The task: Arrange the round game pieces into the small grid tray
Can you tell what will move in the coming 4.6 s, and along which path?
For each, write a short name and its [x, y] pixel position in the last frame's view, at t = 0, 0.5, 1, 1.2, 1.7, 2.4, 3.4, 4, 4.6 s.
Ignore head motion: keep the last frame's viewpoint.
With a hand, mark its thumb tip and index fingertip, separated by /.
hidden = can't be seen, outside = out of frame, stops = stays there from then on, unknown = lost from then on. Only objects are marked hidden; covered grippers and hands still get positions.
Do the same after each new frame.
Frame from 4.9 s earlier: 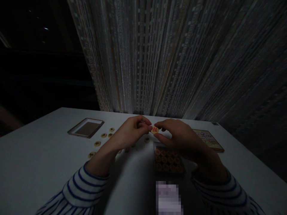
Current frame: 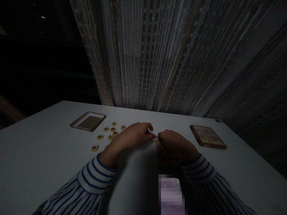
left hand: [156, 135]/[153, 132] [156, 135]/[153, 132] [155, 135]/[153, 132] [152, 133]/[152, 130] [152, 127]/[151, 130] [158, 152]/[157, 145] [158, 165]/[161, 156] [155, 158]/[156, 159] [154, 156]/[154, 158]
right hand: [163, 139]/[162, 142] [163, 140]/[162, 142] [164, 139]/[162, 140] [167, 135]/[165, 137] [166, 131]/[166, 132] [187, 146]/[183, 146] [183, 149]/[179, 147] [184, 147]/[185, 153] [183, 147]/[185, 152]

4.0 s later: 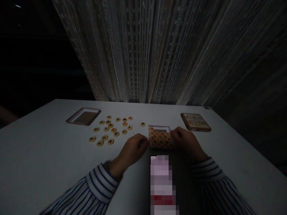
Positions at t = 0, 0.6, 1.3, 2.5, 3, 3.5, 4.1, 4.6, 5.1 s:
round wooden game piece with red character: [125, 124] [125, 124] [125, 124] hidden hidden hidden [126, 119] [131, 114] [137, 114]
left hand: [147, 142]/[148, 144] [146, 141]/[147, 143] [144, 138]/[145, 140] [124, 121]/[126, 119] [125, 124]/[128, 122] [124, 124]/[128, 125] [127, 120]/[127, 120] [133, 116]/[133, 114] [140, 117]/[140, 113]
right hand: [173, 132]/[174, 137] [173, 131]/[174, 136] [176, 130]/[174, 130] [151, 111]/[149, 112] [142, 114]/[141, 115] [140, 117]/[140, 117] [140, 117]/[140, 117] [141, 116]/[141, 117] [141, 113]/[140, 114]

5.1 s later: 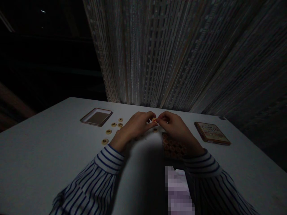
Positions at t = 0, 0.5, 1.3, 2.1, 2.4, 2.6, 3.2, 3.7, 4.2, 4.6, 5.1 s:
round wooden game piece with red character: [154, 120] [157, 120] [162, 122] [170, 123] [170, 124] [171, 124] [172, 126] [174, 128] [174, 134] [174, 136] [173, 137]
left hand: [157, 124]/[156, 120] [161, 124]/[159, 121] [164, 121]/[162, 121] [168, 122]/[166, 121] [168, 122]/[168, 122] [168, 123]/[167, 122] [171, 125]/[168, 124] [166, 126]/[167, 124] [165, 128]/[166, 127] [165, 129]/[167, 130] [166, 130]/[166, 132]
right hand: [158, 120]/[157, 121] [161, 120]/[158, 121] [169, 123]/[164, 124] [171, 126]/[167, 121] [170, 127]/[167, 122] [171, 127]/[167, 122] [170, 129]/[167, 124] [173, 129]/[170, 126] [173, 135]/[173, 134] [174, 137]/[175, 137] [175, 137]/[175, 136]

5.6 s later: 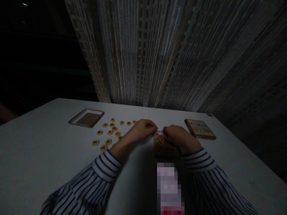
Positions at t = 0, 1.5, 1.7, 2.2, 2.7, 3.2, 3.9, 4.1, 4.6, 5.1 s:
left hand: [156, 128]/[157, 131] [157, 128]/[157, 131] [157, 128]/[157, 131] [157, 128]/[157, 131] [157, 128]/[157, 131] [154, 126]/[154, 129] [149, 118]/[146, 120] [145, 116]/[142, 119] [136, 113]/[137, 115] [126, 113]/[124, 116]
right hand: [166, 134]/[166, 134] [166, 134]/[165, 136] [165, 134]/[165, 136] [166, 134]/[165, 136] [166, 133]/[166, 135] [168, 129]/[168, 132] [165, 127]/[166, 129] [163, 127]/[165, 129] [160, 117]/[157, 117] [144, 119]/[141, 116]

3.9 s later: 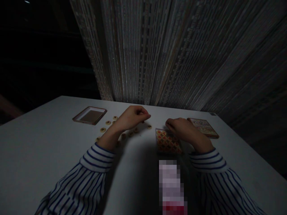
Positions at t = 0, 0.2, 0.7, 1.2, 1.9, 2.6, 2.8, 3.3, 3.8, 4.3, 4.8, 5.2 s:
round wooden game piece with red character: [120, 131] [120, 131] [120, 131] [120, 131] hidden hidden hidden hidden [127, 124] [131, 121] [135, 120] [137, 119]
left hand: [152, 116]/[148, 118] [148, 114]/[145, 117] [139, 111]/[140, 113] [128, 111]/[127, 114] [118, 129]/[124, 125] [118, 132]/[122, 132] [118, 132]/[121, 133] [119, 132]/[120, 133] [126, 126]/[127, 126] [131, 123]/[133, 122] [133, 123]/[138, 120] [136, 123]/[141, 117]
right hand: [168, 125]/[168, 127] [166, 125]/[167, 128] [162, 116]/[159, 115] [147, 117]/[144, 114] [144, 121]/[140, 119] [142, 123]/[139, 120] [142, 123]/[139, 120] [142, 124]/[139, 121] [143, 124]/[139, 120] [144, 122]/[141, 120] [147, 120]/[144, 118] [149, 119]/[145, 116]

